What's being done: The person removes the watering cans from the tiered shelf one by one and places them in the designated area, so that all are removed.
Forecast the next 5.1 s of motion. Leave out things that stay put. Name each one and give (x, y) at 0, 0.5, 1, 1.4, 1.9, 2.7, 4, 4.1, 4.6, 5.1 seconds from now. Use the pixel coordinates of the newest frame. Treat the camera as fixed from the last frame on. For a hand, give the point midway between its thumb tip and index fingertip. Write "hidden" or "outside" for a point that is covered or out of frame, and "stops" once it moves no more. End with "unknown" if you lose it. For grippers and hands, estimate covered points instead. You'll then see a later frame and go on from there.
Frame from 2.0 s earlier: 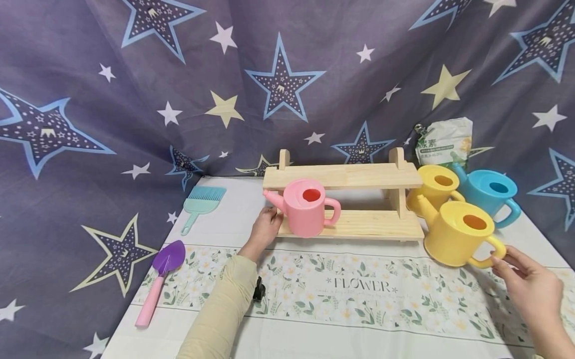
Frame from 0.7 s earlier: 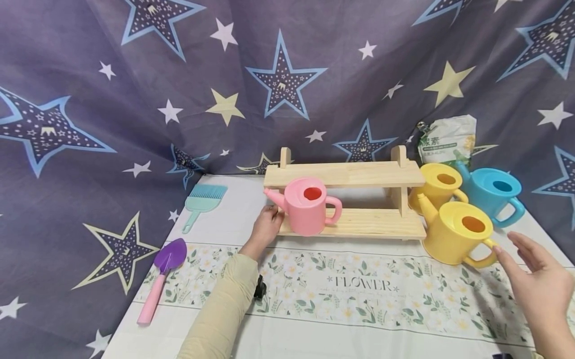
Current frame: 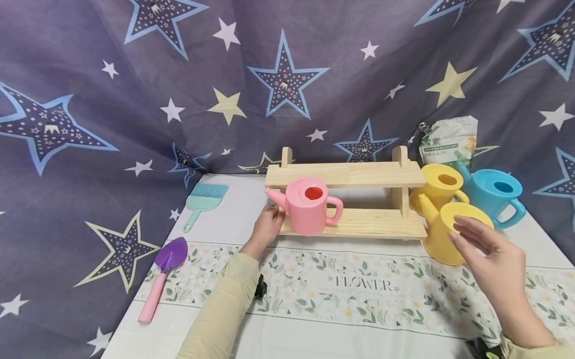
pink watering can: (307, 206) (307, 206) (307, 206) (307, 206) (307, 206) (308, 207) (306, 211) (308, 210) (326, 211) (339, 211)
right hand: (445, 225) (398, 221) (367, 215) (354, 211) (341, 210) (331, 210) (330, 215) (331, 215) (350, 219) (365, 220)

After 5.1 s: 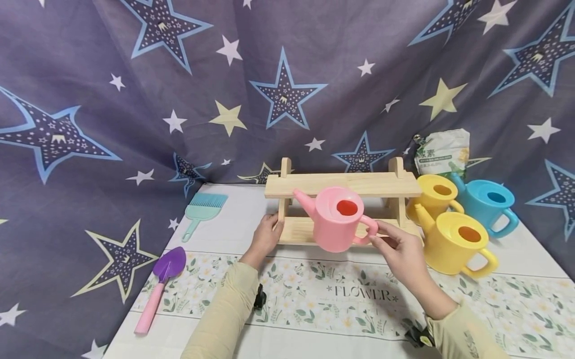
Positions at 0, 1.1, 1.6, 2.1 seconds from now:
pink watering can: (338, 219) (371, 213) (401, 207) (432, 202)
right hand: (363, 228) (403, 226) (434, 224) (466, 222)

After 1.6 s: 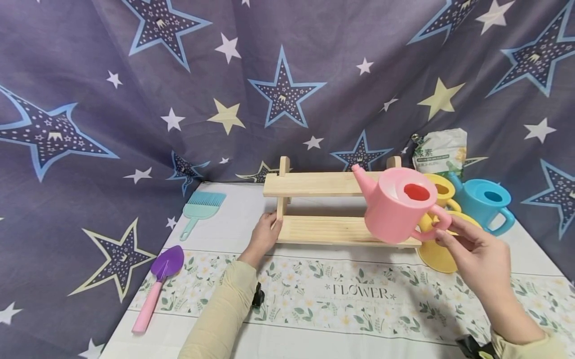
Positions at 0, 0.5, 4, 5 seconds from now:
pink watering can: (399, 205) (430, 201) (524, 253) (516, 254)
right hand: (431, 222) (463, 221) (537, 260) unknown

